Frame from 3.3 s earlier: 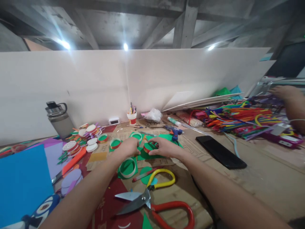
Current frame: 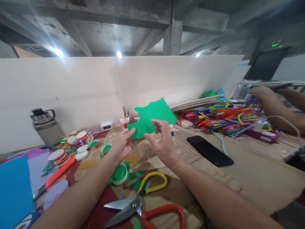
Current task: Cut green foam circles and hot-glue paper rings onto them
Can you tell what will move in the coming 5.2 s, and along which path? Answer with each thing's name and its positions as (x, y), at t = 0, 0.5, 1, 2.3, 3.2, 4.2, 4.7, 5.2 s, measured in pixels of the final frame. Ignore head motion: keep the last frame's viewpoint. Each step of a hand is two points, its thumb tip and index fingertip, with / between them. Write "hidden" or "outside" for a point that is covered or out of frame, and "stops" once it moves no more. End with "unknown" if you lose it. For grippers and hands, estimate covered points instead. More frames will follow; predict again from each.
green foam sheet: (154, 114) (152, 114) (166, 108) (133, 108) (118, 112) (111, 107) (118, 95) (121, 105)
red paper ring with green foam top: (138, 130) (136, 130) (140, 131) (122, 126) (109, 129) (104, 130) (107, 124) (113, 124)
left hand: (136, 128)/(138, 125) (132, 128)/(134, 123) (138, 133)/(138, 129) (122, 125)/(121, 122) (109, 127)/(107, 124) (103, 128)/(101, 126) (107, 121)/(105, 120) (112, 122)/(111, 120)
right hand: (145, 134)/(151, 122) (146, 131)/(152, 130) unknown

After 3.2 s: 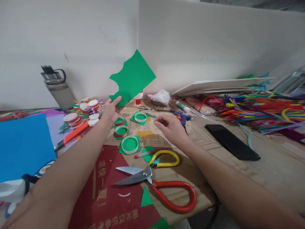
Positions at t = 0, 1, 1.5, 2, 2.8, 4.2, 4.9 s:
green foam sheet: (133, 79) (126, 71) (139, 53) (139, 69) (159, 82) (171, 56) (172, 60)
red paper ring with green foam top: (121, 99) (115, 99) (120, 91) (126, 92) (140, 102) (139, 89) (139, 91)
red and white pen: (146, 153) (146, 153) (146, 153) (143, 153) (178, 113) (168, 98) (168, 99)
left hand: (121, 96)/(119, 92) (115, 96)/(112, 94) (120, 88)/(118, 86) (125, 90)/(124, 88) (141, 100)/(142, 96) (143, 90)/(144, 85) (146, 93)/(147, 86)
right hand: (155, 122)/(155, 124) (163, 115)/(162, 118) (161, 120)/(160, 121) (146, 153)/(145, 150) (164, 111)/(163, 109) (152, 87)/(150, 82) (150, 90)/(148, 85)

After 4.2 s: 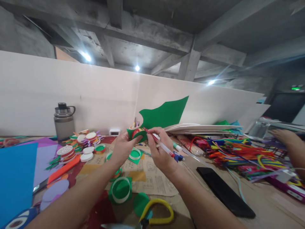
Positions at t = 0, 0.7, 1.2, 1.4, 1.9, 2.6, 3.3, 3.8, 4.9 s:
green foam sheet: (163, 115) (164, 117) (166, 118) (166, 118) (166, 118) (167, 117) (167, 115) (166, 114) (169, 115)

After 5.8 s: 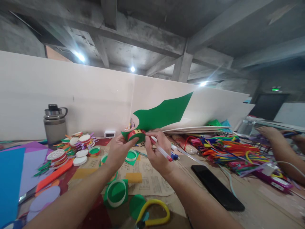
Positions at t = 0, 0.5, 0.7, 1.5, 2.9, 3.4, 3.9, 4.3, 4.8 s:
green foam sheet: (162, 114) (161, 113) (159, 112) (155, 108) (149, 102) (147, 103) (146, 101) (147, 101) (152, 101)
red paper ring with green foam top: (136, 135) (136, 135) (135, 135) (135, 133) (134, 130) (133, 130) (133, 130) (132, 129) (135, 131)
red and white pen: (160, 149) (159, 148) (159, 148) (159, 148) (157, 149) (156, 149) (155, 150) (156, 150) (160, 128)
left hand: (139, 137)/(139, 132) (138, 136)/(137, 128) (138, 136)/(137, 130) (137, 133)/(135, 129) (135, 129)/(132, 122) (133, 128)/(130, 122) (133, 127)/(129, 121) (132, 126)/(129, 125) (136, 130)/(134, 125)
right hand: (147, 138)/(147, 135) (147, 138)/(147, 136) (147, 138)/(147, 136) (149, 138)/(148, 137) (148, 138)/(147, 138) (147, 138)/(147, 140) (146, 141)/(146, 141) (145, 142)/(145, 143) (146, 129)/(148, 130)

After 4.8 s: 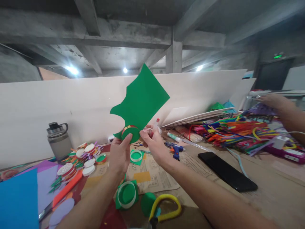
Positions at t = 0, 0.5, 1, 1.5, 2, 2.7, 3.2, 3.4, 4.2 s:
green foam sheet: (141, 101) (143, 105) (141, 106) (134, 104) (130, 105) (120, 112) (115, 115) (107, 116) (105, 116)
red paper ring with green foam top: (131, 134) (134, 135) (134, 136) (136, 138) (136, 139) (137, 137) (135, 140) (133, 139) (132, 137)
red and white pen: (155, 126) (157, 127) (155, 126) (156, 133) (155, 135) (154, 135) (151, 136) (151, 134) (157, 143)
left hand: (131, 133)/(129, 128) (137, 137)/(133, 129) (137, 137)/(135, 129) (129, 138)/(128, 131) (134, 140)/(130, 138) (134, 139)/(134, 137) (132, 139)/(127, 142) (130, 137)/(125, 141) (130, 136)/(127, 139)
right hand: (141, 130)/(144, 130) (140, 132)/(143, 134) (139, 132)/(139, 131) (138, 136)/(138, 131) (137, 138)/(138, 132) (137, 138)/(140, 136) (135, 141)/(135, 138) (140, 135)/(140, 132) (143, 135)/(139, 134)

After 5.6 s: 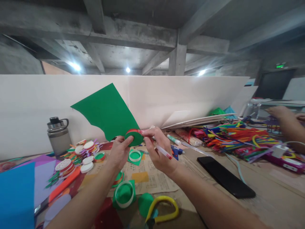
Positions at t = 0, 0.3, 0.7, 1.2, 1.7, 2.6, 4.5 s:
green foam sheet: (107, 113) (108, 113) (106, 112) (104, 112) (103, 114) (105, 120) (114, 114)
red paper ring with green foam top: (134, 137) (135, 138) (134, 137) (132, 136) (131, 135) (126, 132) (139, 133)
red and white pen: (160, 149) (160, 148) (160, 148) (160, 148) (157, 149) (158, 150) (149, 132)
left hand: (132, 136)/(129, 139) (133, 136)/(130, 138) (133, 136)/(129, 139) (131, 134)/(127, 139) (128, 132)/(125, 135) (123, 128)/(124, 130) unknown
right hand: (147, 139)/(143, 136) (147, 138)/(142, 137) (147, 138)/(143, 137) (147, 139)/(144, 137) (146, 141)/(143, 139) (146, 141)/(141, 143) (143, 133)/(142, 139)

